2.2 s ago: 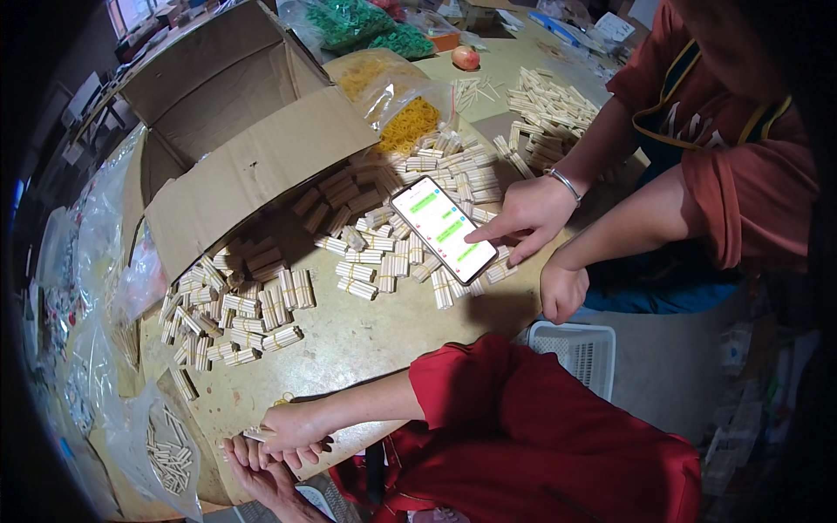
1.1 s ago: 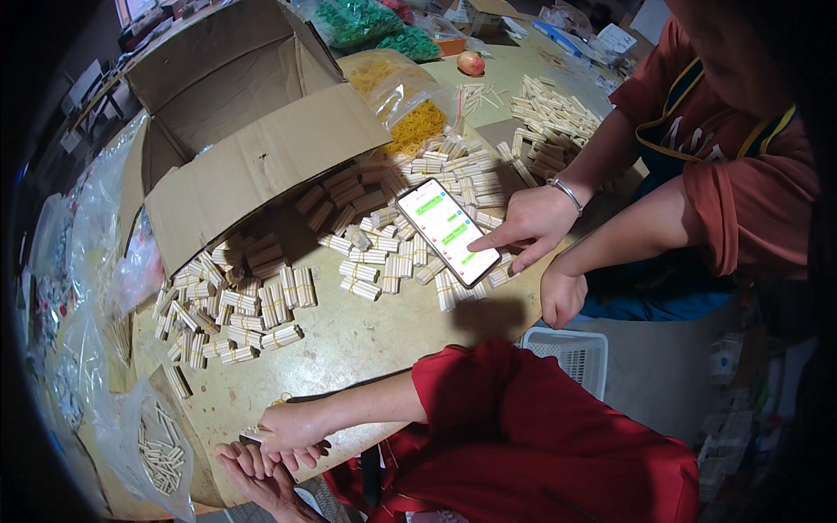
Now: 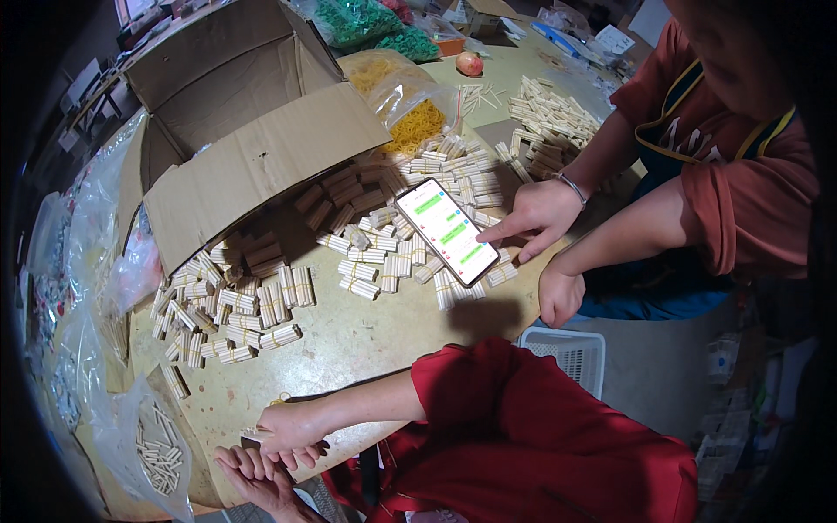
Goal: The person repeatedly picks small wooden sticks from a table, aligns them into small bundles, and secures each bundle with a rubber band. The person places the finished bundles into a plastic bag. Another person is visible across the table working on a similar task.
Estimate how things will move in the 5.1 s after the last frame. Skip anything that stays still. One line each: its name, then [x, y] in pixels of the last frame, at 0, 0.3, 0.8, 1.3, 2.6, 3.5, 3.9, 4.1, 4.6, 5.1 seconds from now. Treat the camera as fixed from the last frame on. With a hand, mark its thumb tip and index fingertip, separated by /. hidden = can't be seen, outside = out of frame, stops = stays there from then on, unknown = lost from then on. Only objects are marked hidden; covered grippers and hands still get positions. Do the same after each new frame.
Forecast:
small bundle of wooden sticks: [252, 437] [252, 435] [251, 435] [251, 434] [261, 411] [269, 415] [265, 404] [267, 410] [269, 408] [236, 449]
left hand: [215, 457]/[236, 468] [219, 455]/[237, 463] [215, 457]/[235, 462] [216, 455]/[231, 454] [236, 429]/[240, 429] [268, 420]/[265, 416] [225, 423]/[238, 424] [245, 421]/[242, 414] [231, 424]/[238, 426] [232, 440]/[244, 447]
right hand: [271, 449]/[281, 460] [270, 447]/[281, 462] [270, 448]/[277, 465] [269, 445]/[276, 462] [260, 430]/[271, 444] [277, 444]/[284, 452] [266, 432]/[273, 445] [271, 438]/[278, 449] [271, 438]/[282, 451] [275, 423]/[273, 426]

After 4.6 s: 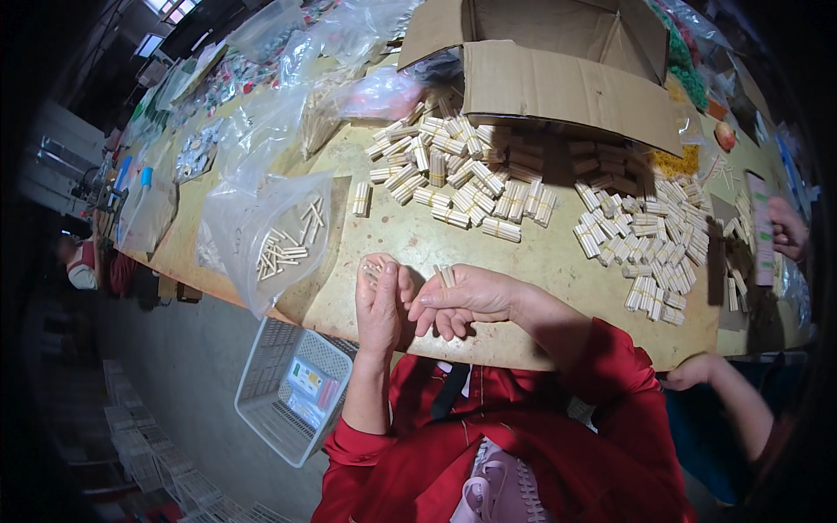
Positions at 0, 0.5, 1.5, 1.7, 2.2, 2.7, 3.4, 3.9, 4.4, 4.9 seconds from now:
small bundle of wooden sticks: [445, 276] [376, 287] [380, 304] [400, 305] [417, 289] [415, 298] [442, 307] [486, 242] [489, 248] [493, 248]
left hand: [397, 264]/[401, 270] [382, 277]/[387, 290] [387, 293]/[408, 284] [416, 294]/[428, 283] [459, 322]/[413, 250] [443, 325]/[417, 279] [453, 335]/[446, 288] [433, 280]/[433, 272] [452, 284]/[447, 276] [434, 268]/[430, 265]
right hand: [424, 300]/[419, 317] [437, 291]/[428, 293] [395, 333]/[396, 309] [416, 333]/[408, 323] [413, 312]/[412, 319] [404, 317]/[407, 325] [418, 326]/[416, 332] [455, 246]/[476, 264] [461, 253]/[465, 265] [466, 252]/[463, 254]

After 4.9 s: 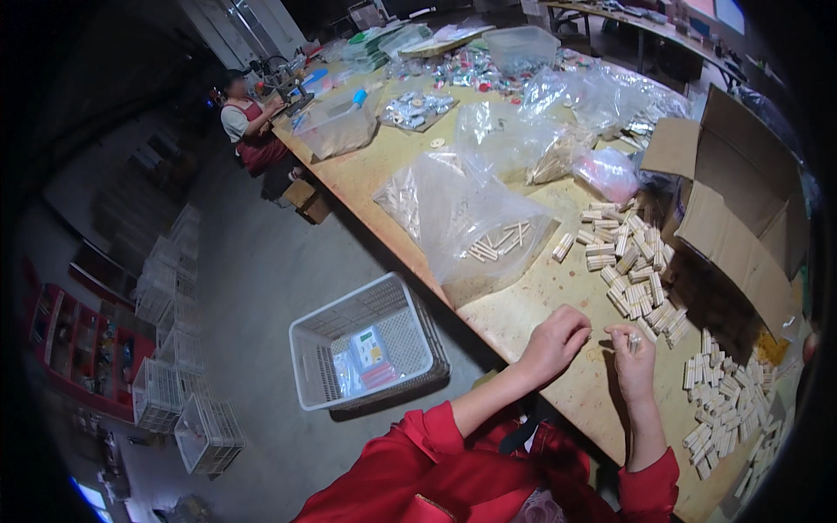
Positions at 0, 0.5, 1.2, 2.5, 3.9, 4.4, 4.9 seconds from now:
small bundle of wooden sticks: [633, 341] [625, 345] [610, 321] [568, 349] [602, 362] [604, 358] [602, 353]
yellow rubber band: [595, 343] [601, 343] [595, 331] hidden hidden [605, 357] [604, 358]
left hand: [587, 331]/[584, 327] [595, 335]/[594, 330] [584, 326]/[582, 328] [585, 338]/[578, 343] [610, 373]/[624, 329] [599, 371]/[618, 332] [602, 372]/[617, 333]
right hand: [614, 333]/[609, 333] [604, 336]/[599, 335] [596, 328]/[596, 326] [573, 354]/[584, 335] [609, 344]/[598, 339] [615, 340]/[596, 337] [606, 355]/[592, 348]

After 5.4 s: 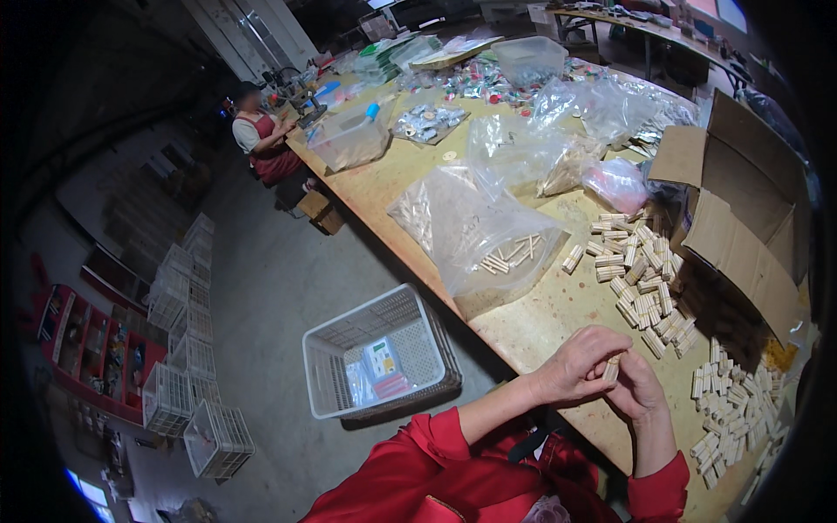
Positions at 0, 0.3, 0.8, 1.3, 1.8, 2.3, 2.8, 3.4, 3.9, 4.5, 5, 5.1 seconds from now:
small bundle of wooden sticks: [611, 370] [613, 368] [614, 364] [615, 361] [618, 357] [593, 369] stops
left hand: [610, 379]/[627, 340] [613, 381]/[627, 337] [618, 374]/[630, 335] [612, 372]/[624, 336] [606, 382]/[619, 339] [595, 379]/[606, 359] [590, 377]/[602, 358] [591, 377]/[603, 362] [591, 379]/[605, 365] [592, 378]/[605, 363] [594, 377]/[605, 363] [595, 371]/[605, 356]
right hand: [626, 349]/[604, 346] [626, 350]/[604, 346] [624, 355]/[609, 344] [609, 368]/[599, 359] [602, 369]/[596, 349] [592, 375]/[588, 363] stops

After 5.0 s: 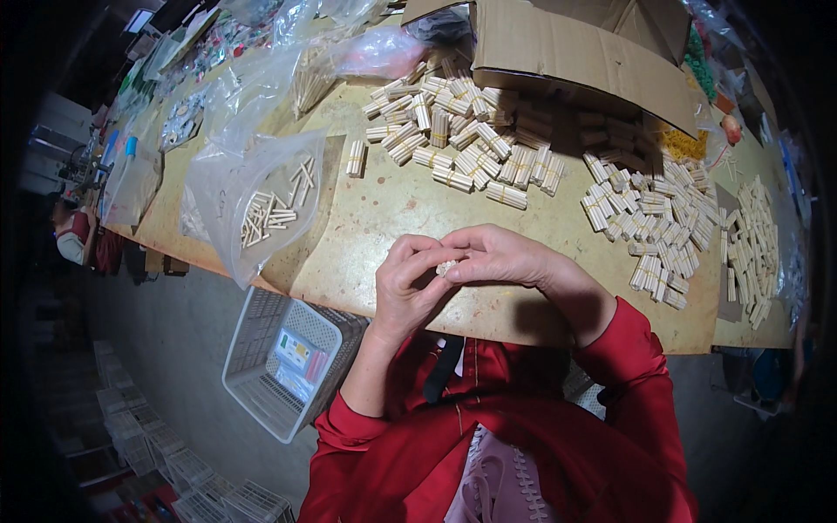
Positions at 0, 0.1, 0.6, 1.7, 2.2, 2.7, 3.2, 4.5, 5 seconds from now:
small bundle of wooden sticks: [446, 268] [442, 265] [435, 231] hidden hidden hidden hidden hidden hidden
left hand: [454, 272]/[455, 252] [451, 266]/[450, 246] [425, 256]/[403, 211] [346, 256]/[349, 267] [357, 259]/[354, 271] [361, 266]/[351, 278] [372, 282]/[360, 288] [356, 263]/[353, 273] [358, 261]/[355, 271]
right hand: [449, 273]/[433, 267] [448, 270]/[431, 266] [455, 239]/[447, 237] [422, 235]/[425, 233] [305, 226]/[305, 211] [237, 222]/[237, 200] [257, 211]/[253, 200] [261, 203]/[264, 203] [271, 214]/[273, 217]

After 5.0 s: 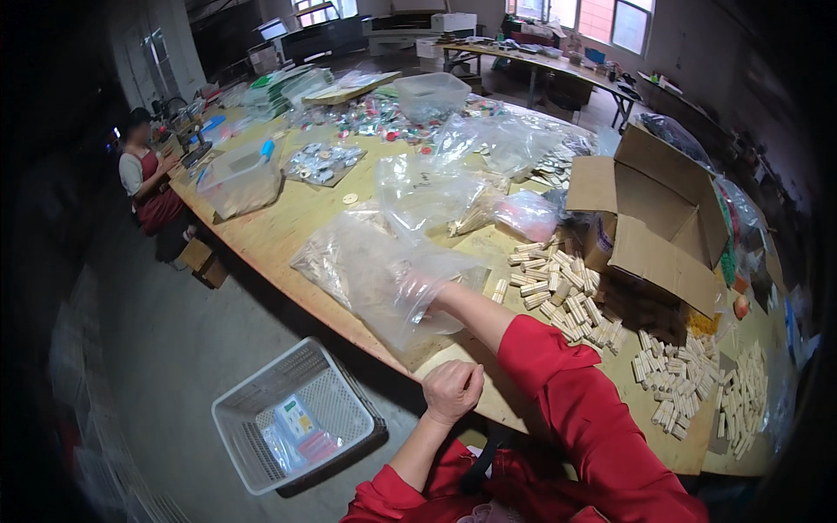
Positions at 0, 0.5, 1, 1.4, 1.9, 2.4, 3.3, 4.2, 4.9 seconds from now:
handful of loose wooden sticks: hidden [429, 310] [440, 300] [475, 349] [525, 365] [542, 361] [533, 384] [554, 369] [554, 373]
left hand: [477, 366]/[472, 374] [480, 367]/[474, 374] [466, 361]/[465, 367] [451, 334]/[456, 313] [472, 324]/[482, 316] [553, 399]/[546, 323] [539, 402]/[553, 360] [527, 360]/[528, 360] [520, 352]/[524, 359]
right hand: [390, 299]/[390, 302] [403, 307]/[410, 309] [428, 307]/[437, 316] [465, 365]/[471, 374] [513, 379]/[517, 389] [524, 370]/[521, 379] [516, 385]/[504, 380] [545, 374]/[528, 376] [543, 378]/[526, 384]

